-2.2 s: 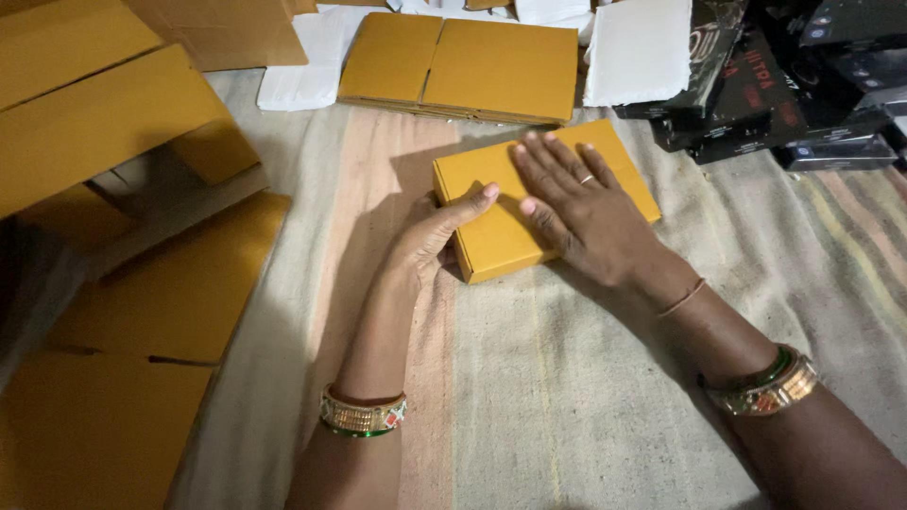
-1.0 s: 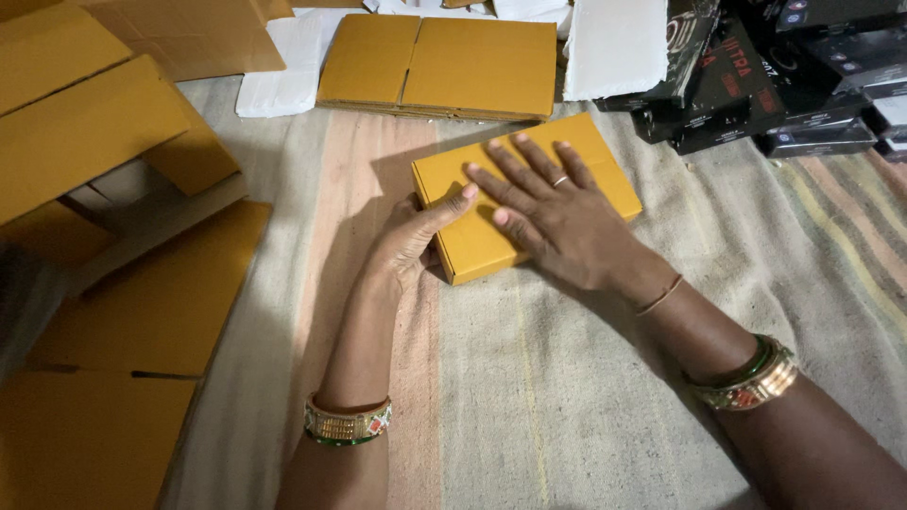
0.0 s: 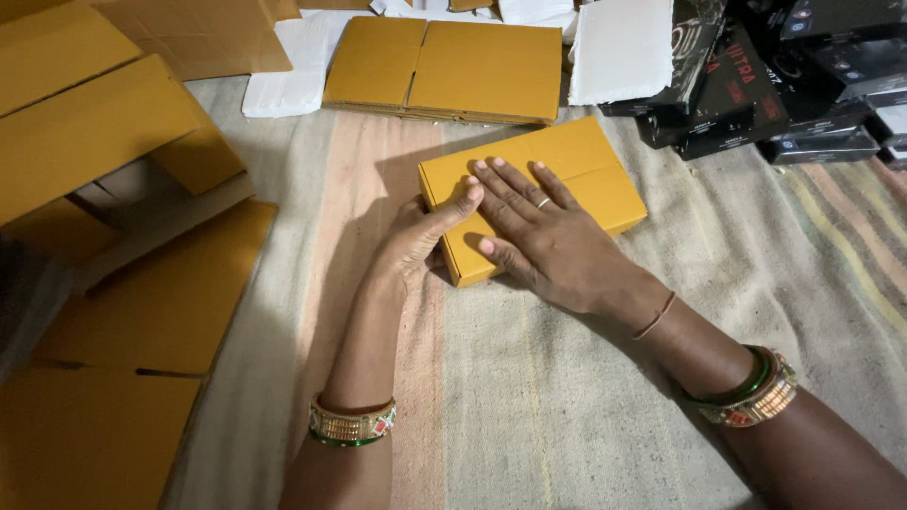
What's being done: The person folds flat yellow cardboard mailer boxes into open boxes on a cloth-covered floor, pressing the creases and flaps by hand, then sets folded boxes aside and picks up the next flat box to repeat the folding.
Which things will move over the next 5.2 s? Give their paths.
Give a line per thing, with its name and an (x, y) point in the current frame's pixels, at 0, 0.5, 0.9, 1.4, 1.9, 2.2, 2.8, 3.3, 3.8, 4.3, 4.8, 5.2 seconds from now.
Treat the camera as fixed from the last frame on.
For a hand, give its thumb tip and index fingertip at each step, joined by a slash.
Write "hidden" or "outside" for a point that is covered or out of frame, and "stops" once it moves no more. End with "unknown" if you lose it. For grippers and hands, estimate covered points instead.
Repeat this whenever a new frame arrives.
left hand: (472, 195)/(463, 194) (479, 195)/(464, 193) (480, 198)/(464, 194) (482, 196)/(466, 194) (480, 198)/(464, 193) (481, 197)/(465, 193) (481, 199)/(470, 187) (487, 192)/(433, 185) (618, 259)/(580, 115) (628, 243)/(589, 107) (573, 265)/(527, 128) (526, 237)/(445, 141)
right hand: (481, 250)/(471, 175) (569, 167)/(580, 110) (544, 204)/(553, 130) (490, 245)/(482, 167) (577, 171)/(582, 115) (565, 169)/(599, 106) (549, 169)/(567, 99) (605, 139)/(599, 113) (607, 137)/(597, 125) (602, 140)/(586, 109) (596, 133)/(583, 122) (601, 133)/(587, 122)

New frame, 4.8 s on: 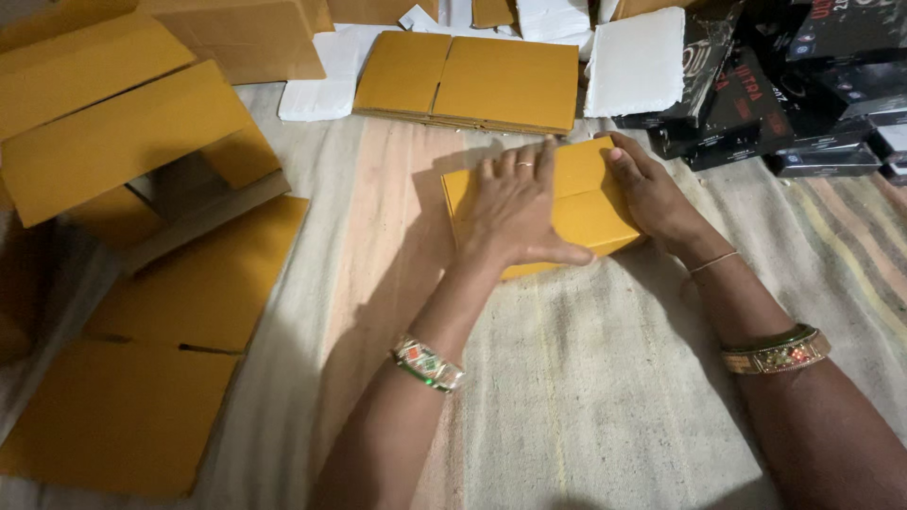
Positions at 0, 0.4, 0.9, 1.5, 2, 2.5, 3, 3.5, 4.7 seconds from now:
yellow cardboard mailer box: (544, 208) (548, 208) (554, 204) (602, 201) (577, 196) (566, 199) (546, 212) (540, 214) (548, 207)
left hand: (584, 269)/(542, 138) (539, 241)/(465, 149) (505, 224)/(489, 188) (512, 206)/(557, 193) (500, 280)/(516, 189) (625, 253)/(571, 155) (651, 249)/(622, 126) (646, 250)/(603, 126) (541, 234)/(465, 154)
right hand: (609, 143)/(596, 134) (614, 144)/(600, 135) (641, 135)/(617, 124) (670, 131)/(637, 131) (645, 151)/(633, 151) (633, 160)/(618, 150) (629, 167)/(603, 156) (626, 165)/(605, 143) (616, 163)/(608, 137)

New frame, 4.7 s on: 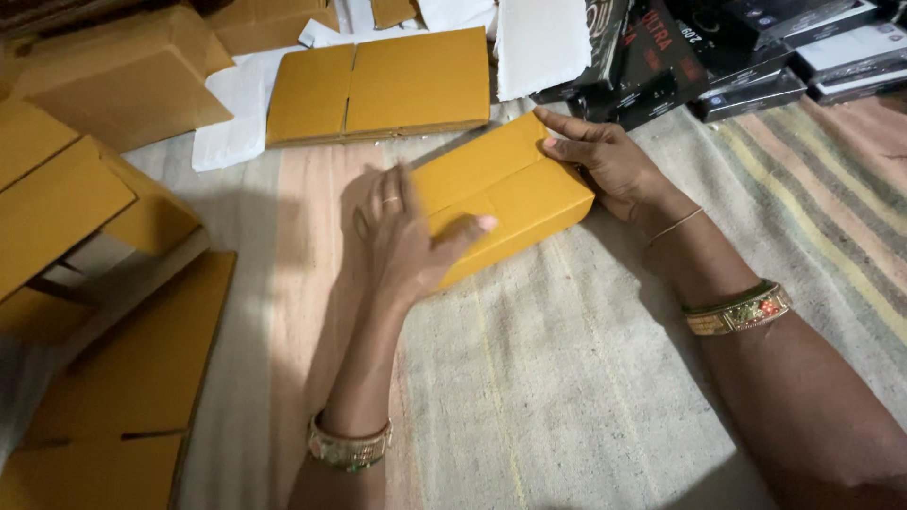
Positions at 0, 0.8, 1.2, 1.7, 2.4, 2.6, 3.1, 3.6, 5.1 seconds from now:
yellow cardboard mailer box: (492, 198) (476, 215) (486, 208) (480, 208) (466, 197) (459, 194) (462, 201) (477, 187) hidden
left hand: (490, 227)/(397, 162) (426, 240)/(416, 220) (421, 238)/(411, 216) (424, 236)/(404, 211) (503, 278)/(439, 138) (557, 236)/(509, 95) (559, 225)/(515, 94) (457, 264)/(369, 159) (286, 169)/(265, 158)
right hand: (546, 140)/(536, 113) (533, 207)/(512, 154) (434, 259)/(414, 205) (535, 138)/(535, 101) (527, 131)/(521, 101) (524, 119)/(505, 89) (529, 131)/(516, 89) (530, 132)/(523, 112) (542, 153)/(530, 142)

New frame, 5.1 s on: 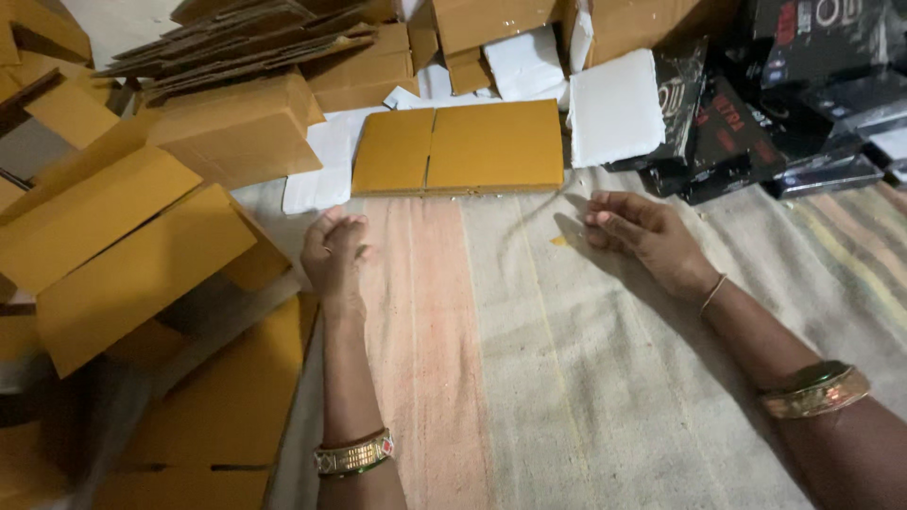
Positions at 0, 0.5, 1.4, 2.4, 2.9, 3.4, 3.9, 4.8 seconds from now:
yellow cardboard mailer box: (459, 146) (457, 147) (455, 143) (562, 194) (562, 240) (585, 256) (575, 261) (578, 267)
left hand: (362, 216)/(342, 204) (391, 219)/(379, 207) (399, 213)/(386, 205) (455, 247)/(450, 222) (421, 250)/(422, 199) (438, 230)/(408, 194) (499, 237)/(448, 192) (559, 303)/(540, 273)
right hand: (605, 216)/(591, 203) (556, 173)/(555, 162) (538, 134)/(552, 145) (759, 135)/(679, 141) (727, 147)/(676, 146) (728, 168)/(679, 149) (782, 164)/(622, 219) (714, 253)/(630, 241)

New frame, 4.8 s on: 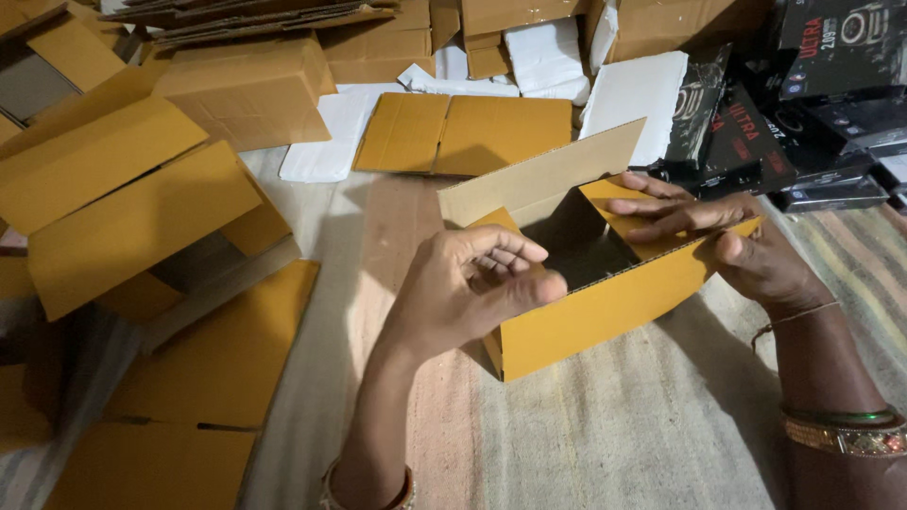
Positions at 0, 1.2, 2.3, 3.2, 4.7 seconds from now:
yellow cardboard mailer box: (588, 255) (552, 257) (567, 274) (561, 274) (560, 272)
left hand: (565, 290)/(545, 262) (481, 288)/(455, 300) (488, 302)/(482, 270) (480, 288)/(444, 256) (462, 291)/(450, 236)
right hand: (721, 256)/(636, 239) (653, 206)/(636, 210) (634, 215)/(625, 195) (631, 216)/(614, 193) (637, 215)/(624, 198)

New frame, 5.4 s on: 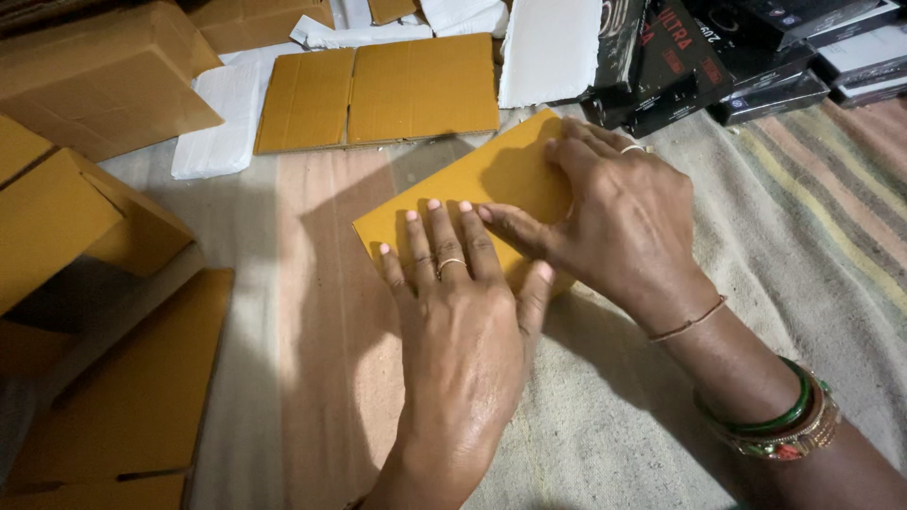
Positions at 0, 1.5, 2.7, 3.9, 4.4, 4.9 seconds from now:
left hand: (545, 263)/(462, 211) (483, 276)/(481, 194) (535, 309)/(447, 177) (535, 318)/(447, 184) (528, 325)/(401, 202) (529, 322)/(449, 189)
right hand: (494, 213)/(558, 160) (513, 186)/(507, 168) (512, 207)/(524, 164) (507, 229)/(467, 169) (509, 203)/(559, 130) (486, 254)/(466, 180)

